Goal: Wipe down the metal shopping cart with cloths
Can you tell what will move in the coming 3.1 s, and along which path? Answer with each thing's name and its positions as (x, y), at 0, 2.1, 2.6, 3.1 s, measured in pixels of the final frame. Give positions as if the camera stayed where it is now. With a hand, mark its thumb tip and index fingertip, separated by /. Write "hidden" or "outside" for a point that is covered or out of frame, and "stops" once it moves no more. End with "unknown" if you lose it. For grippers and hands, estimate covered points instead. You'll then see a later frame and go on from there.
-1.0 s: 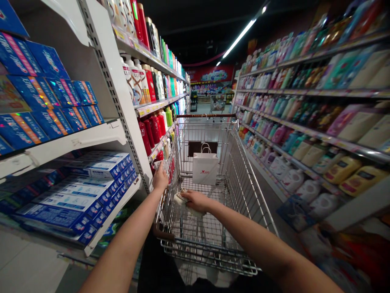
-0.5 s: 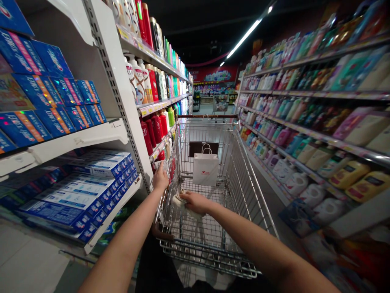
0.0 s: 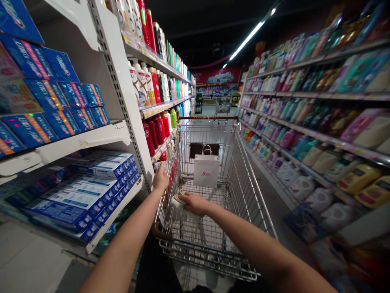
cream cloth: (182, 204) (173, 179) (174, 162) (175, 179)
right hand: (185, 208)/(176, 199) (163, 190)/(162, 178) (173, 167)/(175, 161) (171, 182)/(171, 177)

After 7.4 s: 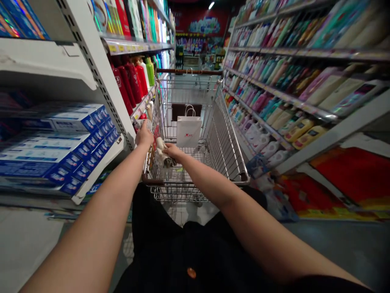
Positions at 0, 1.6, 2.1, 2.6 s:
cream cloth: (162, 149) (158, 148) (152, 141) (155, 145)
right hand: (162, 153)/(158, 148) (158, 153)/(155, 146) (149, 149)/(152, 140) (152, 144)/(152, 139)

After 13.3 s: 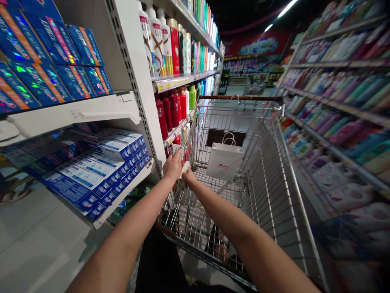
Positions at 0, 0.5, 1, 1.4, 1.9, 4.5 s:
cream cloth: hidden (183, 175) (183, 165) (180, 174) (183, 180) hidden

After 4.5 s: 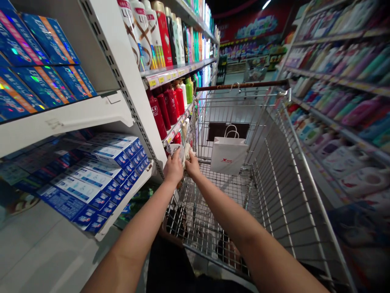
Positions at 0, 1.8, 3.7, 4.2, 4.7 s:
cream cloth: hidden (192, 176) (186, 172) (184, 177) (187, 165)

